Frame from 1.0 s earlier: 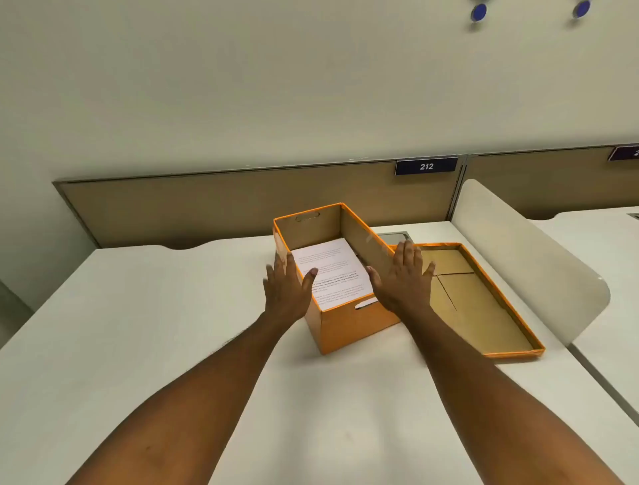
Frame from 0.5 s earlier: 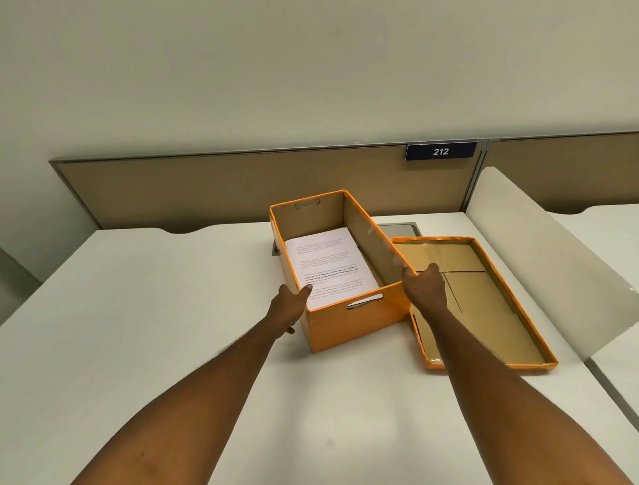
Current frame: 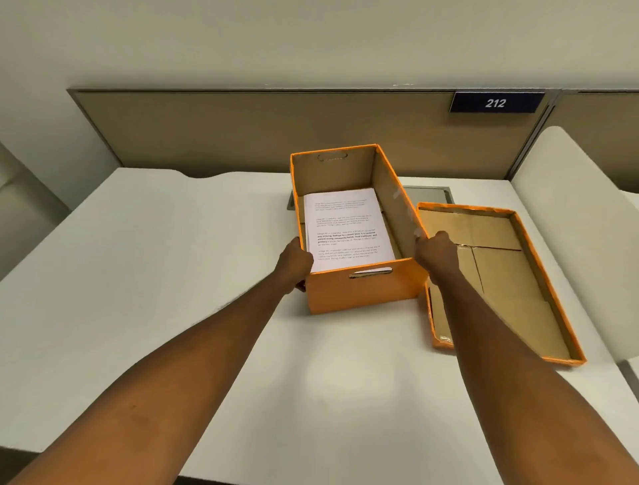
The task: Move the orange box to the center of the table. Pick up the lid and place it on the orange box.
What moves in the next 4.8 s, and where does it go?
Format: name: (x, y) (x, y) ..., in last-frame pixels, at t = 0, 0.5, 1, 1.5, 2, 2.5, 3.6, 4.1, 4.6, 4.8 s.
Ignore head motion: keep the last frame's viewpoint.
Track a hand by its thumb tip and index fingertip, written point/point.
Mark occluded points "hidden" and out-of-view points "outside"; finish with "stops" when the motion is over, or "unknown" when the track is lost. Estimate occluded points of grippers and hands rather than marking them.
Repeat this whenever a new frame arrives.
orange cardboard box: (354, 230) (268, 264) (220, 317) (227, 322) (204, 416) stops
orange box lid: (491, 278) (491, 278) (491, 278) (491, 278) (491, 278) (491, 278) (465, 267) (437, 185) (321, 224) (306, 230)
left hand: (309, 254)/(315, 245) (185, 297)/(203, 280) (138, 343)/(156, 317) (151, 353)/(144, 328) (275, 324)/(273, 305) (435, 327)/(415, 334) (409, 314)/(411, 308) (390, 164)/(385, 189) (229, 229)/(238, 206) (182, 249)/(194, 222)
right hand: (416, 234)/(431, 241) (341, 313)/(341, 327) (286, 370)/(291, 389) (285, 371)/(293, 392) (366, 352)/(379, 363) (491, 342)/(515, 349) (507, 318)/(529, 319) (417, 300)/(446, 276) (257, 316)/(315, 281) (328, 314)/(365, 324)

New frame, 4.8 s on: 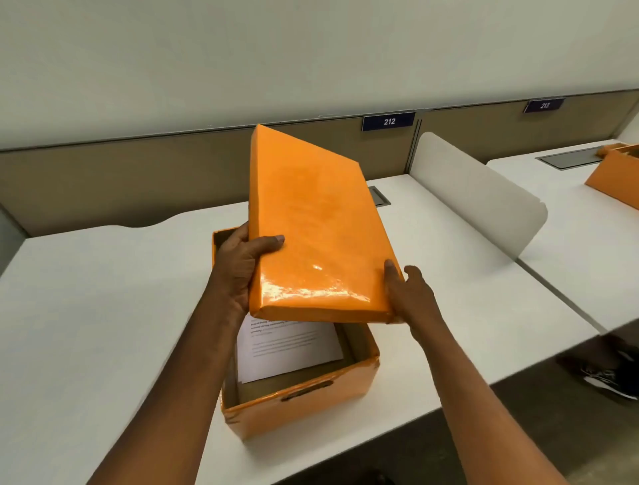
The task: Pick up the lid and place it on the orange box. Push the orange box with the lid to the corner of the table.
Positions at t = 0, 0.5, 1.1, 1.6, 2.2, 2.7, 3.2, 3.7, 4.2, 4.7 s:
orange cardboard box: (298, 365) (298, 365) (298, 365) (298, 365) (298, 365) (298, 365) (298, 365) (310, 402) (213, 373) (34, 334)
orange box lid: (318, 228) (296, 279) (283, 295) (282, 299) (281, 299) (282, 299) (283, 297) (279, 298) (200, 270) (55, 245)
left hand: (283, 241)/(274, 223) (258, 308)/(229, 287) (239, 324)/(220, 310) (241, 328)/(205, 312) (242, 328)/(209, 309) (244, 334)/(216, 317) (229, 328)/(207, 325) (221, 338)/(226, 343) (110, 317)/(127, 320) outside
right hand: (389, 262)/(402, 269) (368, 302)/(373, 315) (351, 304)/(362, 313) (346, 306)/(360, 287) (344, 310)/(362, 290) (345, 313)/(363, 294) (348, 313)/(359, 294) (356, 307)/(351, 297) (268, 279)/(265, 268) (103, 246)/(118, 242)

